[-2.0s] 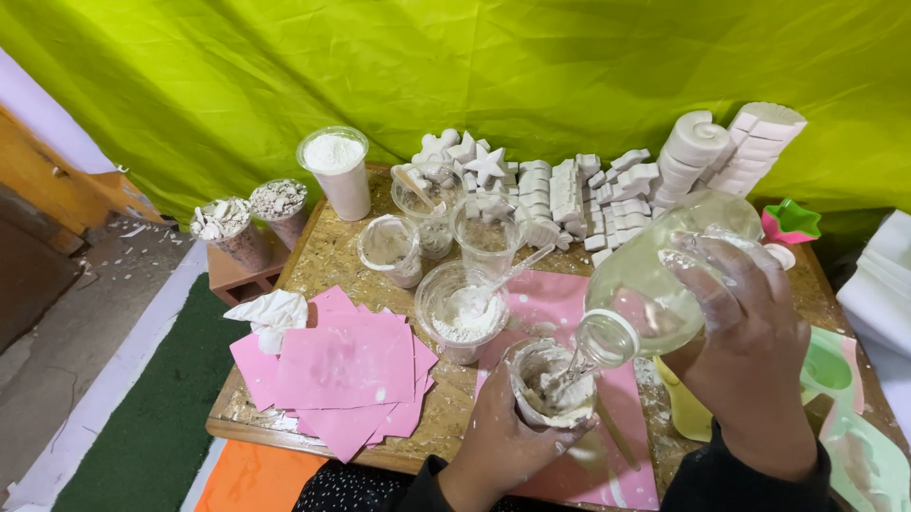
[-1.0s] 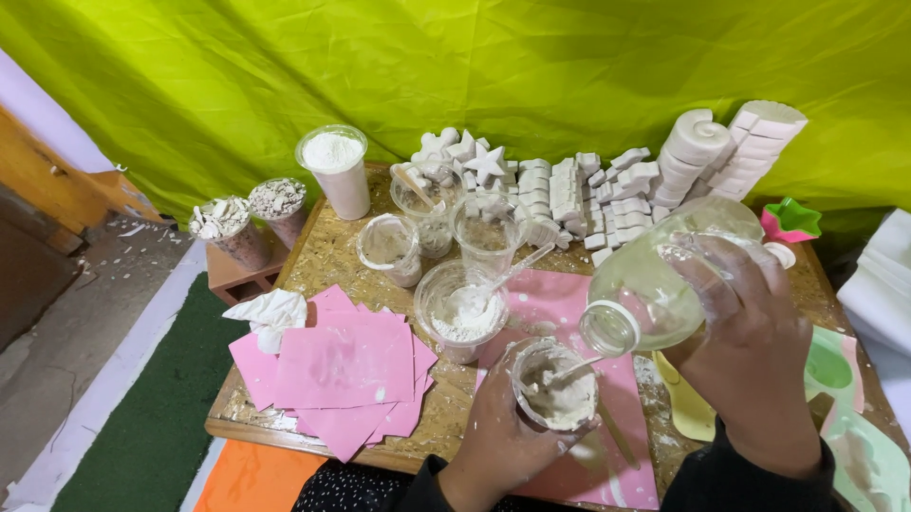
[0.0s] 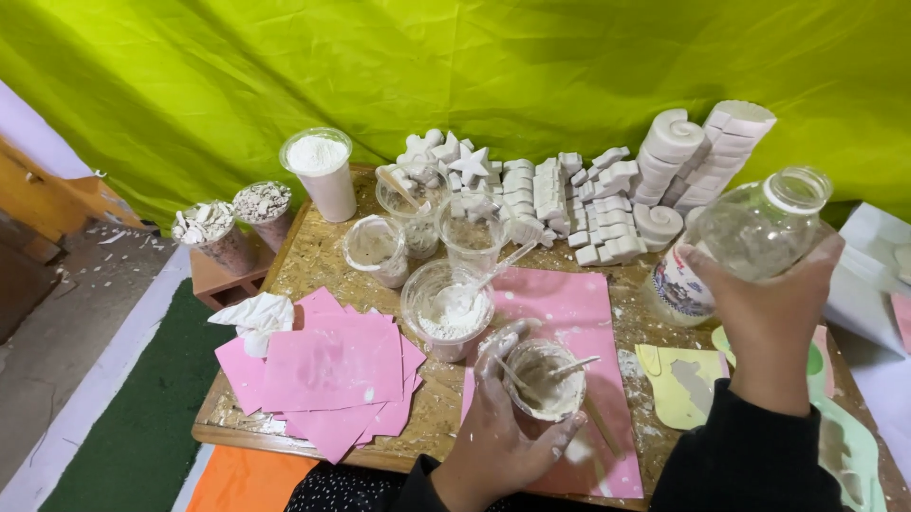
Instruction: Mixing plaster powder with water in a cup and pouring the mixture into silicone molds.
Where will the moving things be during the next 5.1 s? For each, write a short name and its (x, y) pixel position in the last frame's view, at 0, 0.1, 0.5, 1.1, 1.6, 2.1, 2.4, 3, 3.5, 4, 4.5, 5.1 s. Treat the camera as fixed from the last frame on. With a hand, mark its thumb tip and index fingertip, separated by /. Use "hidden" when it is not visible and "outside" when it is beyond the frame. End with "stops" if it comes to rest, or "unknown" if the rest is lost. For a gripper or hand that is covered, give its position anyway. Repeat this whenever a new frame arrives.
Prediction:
plaster-coated clear plastic spoon: (515, 378) (515, 378) (526, 376) (524, 371) (521, 366) (518, 362) (517, 364) (519, 368) (526, 366) (533, 365) (515, 376) (510, 373)
plaster-coated thin stirring spoon: (572, 367) (572, 367) (572, 367) (572, 367) (587, 354) (556, 368) (556, 365) (581, 340) (557, 351) (565, 353) (604, 346) (571, 371)
left hand: (577, 420)/(516, 338) (568, 419)/(519, 350) (554, 408)/(535, 338) (519, 399)/(533, 364) (490, 377)/(500, 367) (511, 382)/(502, 360) (509, 382)/(501, 359) (495, 399)/(498, 365) (506, 414)/(518, 372) (517, 415)/(524, 378) (495, 399)/(481, 384) (481, 392)/(470, 373)
right hand: (682, 251)/(795, 218) (689, 247)/(807, 222) (700, 233)/(814, 210) (592, 374)/(586, 329) (608, 360)/(599, 360) (568, 391)/(551, 378) (556, 383)/(557, 376) (584, 352)/(584, 339) (566, 359)/(554, 352) (576, 358)/(560, 345) (617, 352)/(611, 341) (583, 385)/(566, 381)

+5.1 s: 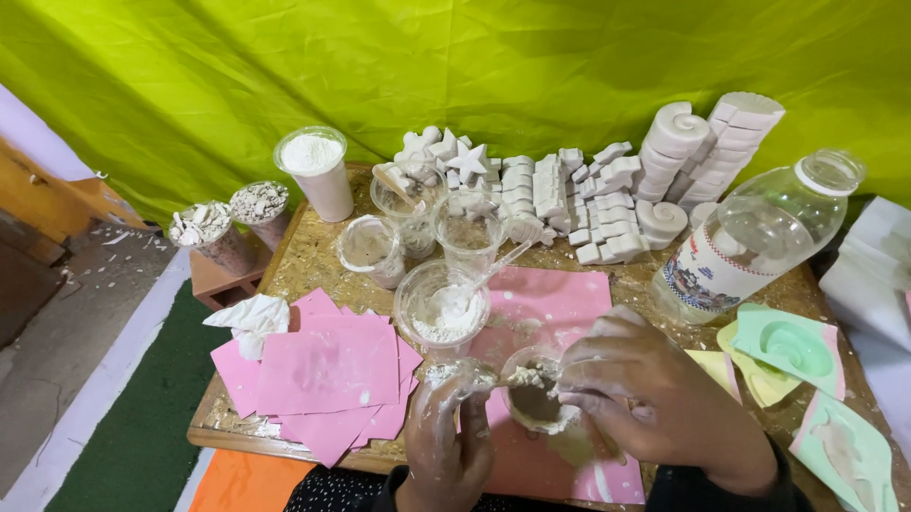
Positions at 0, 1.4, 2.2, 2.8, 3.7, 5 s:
plaster-coated clear plastic spoon: (504, 380) (501, 383) (500, 413) hidden (503, 418) (463, 367)
plaster-coated thin stirring spoon: (555, 390) (570, 392) (590, 378) (576, 381) (585, 383) (546, 395)
left hand: (475, 399)/(463, 380) (487, 402)/(471, 389) (467, 457)/(456, 410) unknown
right hand: (579, 394)/(562, 389) (596, 405)/(595, 382) (635, 363)/(635, 353) (581, 381)/(581, 370) (626, 403)/(627, 387) (567, 396)/(549, 377)

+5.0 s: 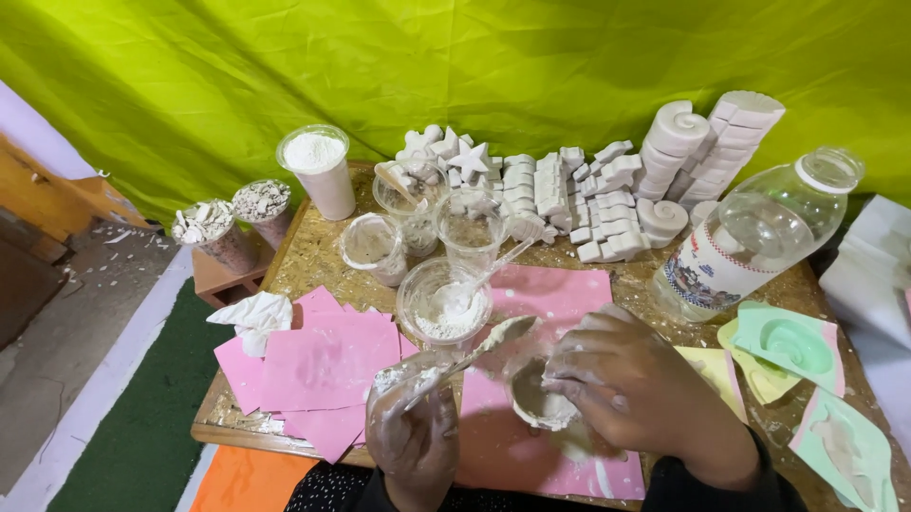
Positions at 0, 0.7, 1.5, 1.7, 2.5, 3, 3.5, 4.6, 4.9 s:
plaster-coated clear plastic spoon: (464, 363) (391, 297) (416, 294) stops
plaster-coated thin stirring spoon: (547, 390) (548, 402) (547, 396) (549, 392) (549, 411) (551, 403) (551, 400) (542, 401) (542, 405)
left hand: (434, 388)/(419, 377) (356, 334)/(345, 344) (419, 448)/(371, 450) (566, 459)/(590, 447) (569, 407)/(557, 372) (568, 404)/(560, 371) (567, 408)/(558, 363) (564, 413)/(545, 365) (566, 410)/(548, 368)
right hand: (567, 390)/(549, 371) (545, 391)/(535, 362) (550, 385)/(540, 362) (556, 384)/(542, 363) (552, 408)/(542, 385) (554, 400)/(546, 375) (548, 388)/(539, 365) (557, 393)/(554, 375) (541, 411)/(533, 403)

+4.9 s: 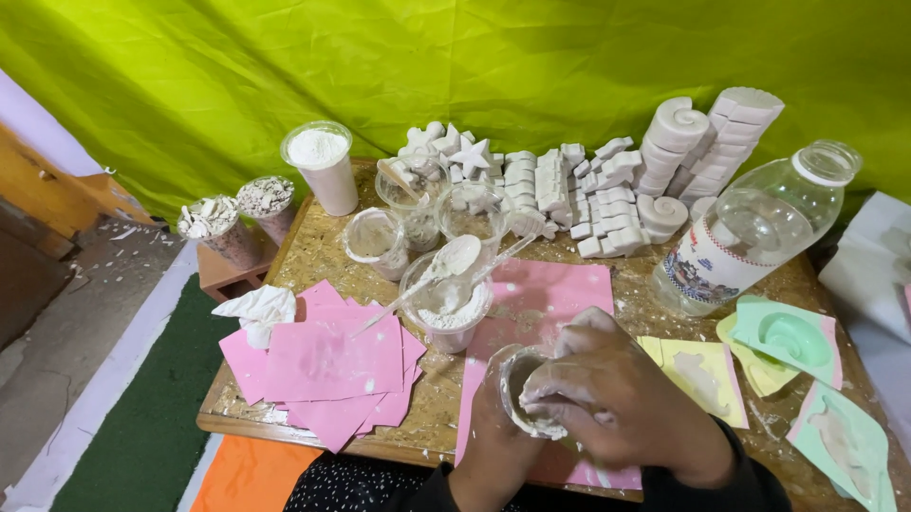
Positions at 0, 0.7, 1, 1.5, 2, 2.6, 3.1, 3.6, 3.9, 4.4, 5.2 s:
left hand: (563, 401)/(546, 360) (558, 408)/(528, 355) (560, 406)/(532, 352) (554, 400)/(526, 354) (551, 397)/(527, 355) (561, 407)/(538, 364) (565, 408)/(543, 364) (552, 402)/(522, 353) (551, 399)/(536, 360) (556, 402)/(539, 357) (562, 402)/(543, 349)
right hand: (539, 401)/(530, 393) (550, 401)/(543, 374) (548, 379)/(543, 366) (567, 378)/(567, 370) (556, 397)/(546, 388) (563, 400)/(557, 385) (547, 409)/(539, 400) (552, 385)/(548, 366) (528, 407)/(523, 402) (543, 398)/(531, 389) (550, 382)/(539, 366)

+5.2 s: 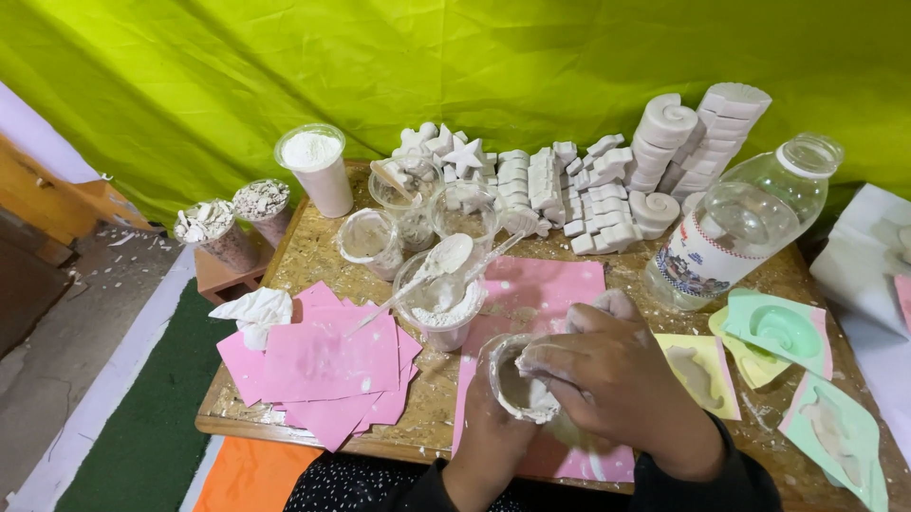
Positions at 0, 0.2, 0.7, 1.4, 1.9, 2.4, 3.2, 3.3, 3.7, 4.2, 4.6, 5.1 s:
plaster-coated thin stirring spoon: (532, 380) (530, 388) (527, 383) (527, 365) (520, 373) (518, 378) (542, 355) (541, 351) (522, 379) (513, 393) (525, 377) (546, 363)
left hand: (553, 395)/(534, 343) (547, 395)/(530, 345) (543, 392)/(528, 341) (542, 396)/(524, 341) (541, 396)/(520, 338) (547, 391)/(521, 339) (553, 398)/(534, 347) (550, 390)/(531, 347) (561, 396)/(548, 352) (546, 390)/(517, 346) (533, 394)/(522, 343) (561, 401)/(547, 351)
right hand: (541, 376)/(530, 360) (533, 389)/(532, 371) (526, 390)/(527, 362) (547, 363)/(564, 350) (545, 374)/(553, 344) (532, 372)/(529, 349) (559, 340)/(557, 327) (565, 336)/(561, 327) (533, 375)/(529, 357) (527, 388)/(522, 376) (531, 366)/(525, 350) (557, 349)/(560, 334)

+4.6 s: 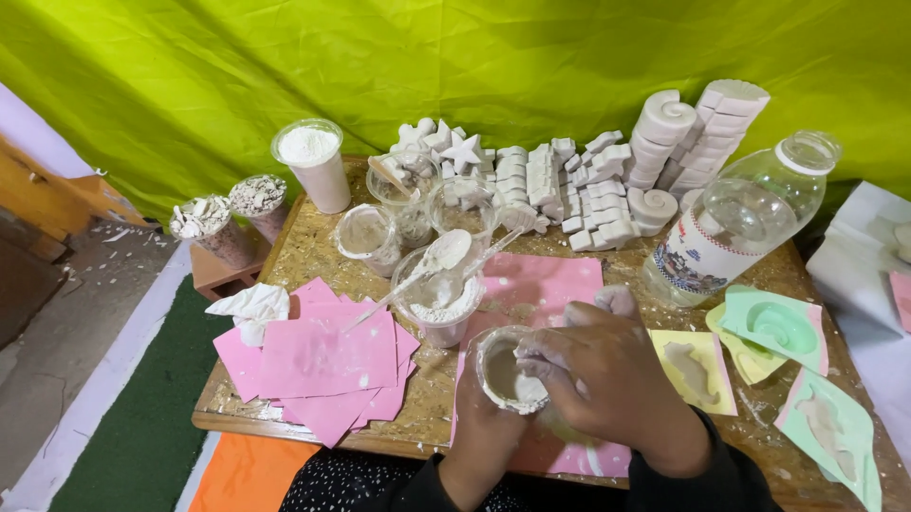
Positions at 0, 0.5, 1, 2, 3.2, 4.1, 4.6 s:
plastic cup of wet plaster mix: (514, 373) (533, 380) (527, 387) (527, 382) (506, 378) (515, 369) (512, 378)
plaster-coated thin stirring spoon: (525, 373) (546, 358) (533, 393) (534, 380) (522, 393) stops
left hand: (533, 390)/(522, 339) (561, 397)/(547, 347) (564, 399)/(549, 354) (553, 396)/(531, 344) (549, 393)/(513, 346) (551, 390)/(515, 332) (548, 394)/(515, 343)
right hand: (531, 362)/(525, 346) (557, 345)/(560, 329) (539, 396)/(530, 378) (537, 372)/(533, 363) (528, 386)/(527, 381) (544, 388)/(541, 375) (530, 387)/(526, 376)

